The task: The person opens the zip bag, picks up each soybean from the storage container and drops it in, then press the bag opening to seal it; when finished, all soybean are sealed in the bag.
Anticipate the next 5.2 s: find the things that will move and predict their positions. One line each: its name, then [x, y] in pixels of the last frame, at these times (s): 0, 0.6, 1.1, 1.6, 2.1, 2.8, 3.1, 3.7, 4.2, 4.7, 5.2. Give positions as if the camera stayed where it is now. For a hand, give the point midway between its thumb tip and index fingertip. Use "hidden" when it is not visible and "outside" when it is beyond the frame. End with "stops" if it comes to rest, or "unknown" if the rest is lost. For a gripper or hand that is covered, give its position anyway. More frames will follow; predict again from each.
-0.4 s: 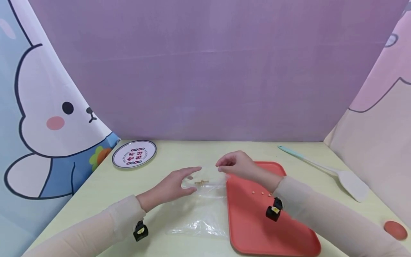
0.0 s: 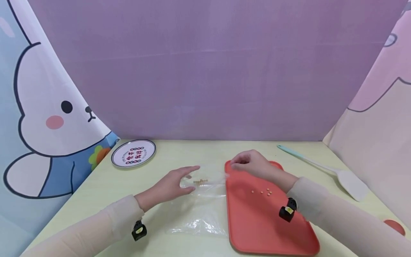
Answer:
soybean: [268, 189] [268, 189] [268, 189] [266, 190] [266, 190] [254, 172] [244, 169] [217, 166] [212, 166] hidden hidden
right hand: [230, 167] [251, 173] [264, 185] [264, 191] [265, 190] [252, 172] [242, 168] [216, 166] [212, 165] [236, 169] [262, 180]

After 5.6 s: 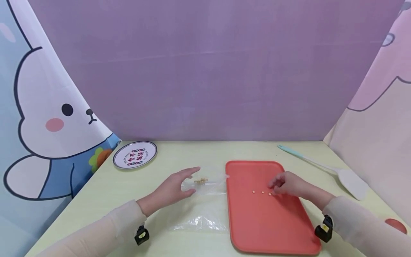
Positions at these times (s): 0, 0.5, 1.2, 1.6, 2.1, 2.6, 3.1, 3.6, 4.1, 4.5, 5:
soybean: [273, 193] [272, 193] [264, 178] [251, 170] [228, 167] [220, 168] hidden hidden hidden hidden hidden
right hand: [270, 191] [270, 194] [261, 178] [248, 171] [226, 168] [219, 165] [241, 168] [262, 178] [267, 193] [267, 195] [268, 189]

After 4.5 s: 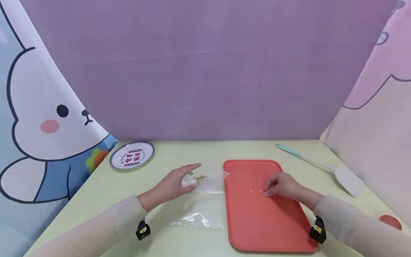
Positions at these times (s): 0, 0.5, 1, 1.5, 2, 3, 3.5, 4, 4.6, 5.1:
soybean: [266, 193] [267, 187] [254, 168] [229, 162] [218, 166] hidden hidden hidden hidden hidden
soybean: [261, 191] [261, 191] [261, 191] [261, 191] [261, 191] [261, 191] [261, 191] [260, 192] [258, 181] [241, 166]
right hand: [264, 193] [265, 187] [251, 168] [228, 163] [216, 166] [252, 176] [258, 191] [258, 193] [256, 181] [238, 167]

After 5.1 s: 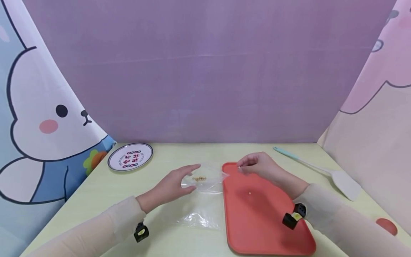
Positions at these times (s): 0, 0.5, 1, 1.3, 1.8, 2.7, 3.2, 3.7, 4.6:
soybean: [240, 168] [218, 169] hidden hidden hidden hidden hidden hidden hidden
soybean: [249, 193] [249, 193] [249, 193] [249, 193] [249, 193] [250, 187] [239, 168] [221, 163] hidden
right hand: [237, 170] [216, 169] [227, 168] [240, 173] [249, 190] [248, 188] [236, 168] [219, 163] [223, 168]

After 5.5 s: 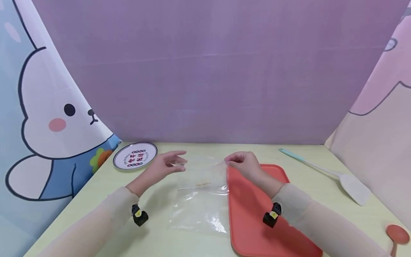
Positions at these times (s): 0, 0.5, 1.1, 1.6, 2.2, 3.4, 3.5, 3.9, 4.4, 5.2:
left hand: [185, 161] [179, 161] [178, 161] [202, 158] [218, 162] [198, 162] [196, 162] [185, 162] [178, 163] unknown

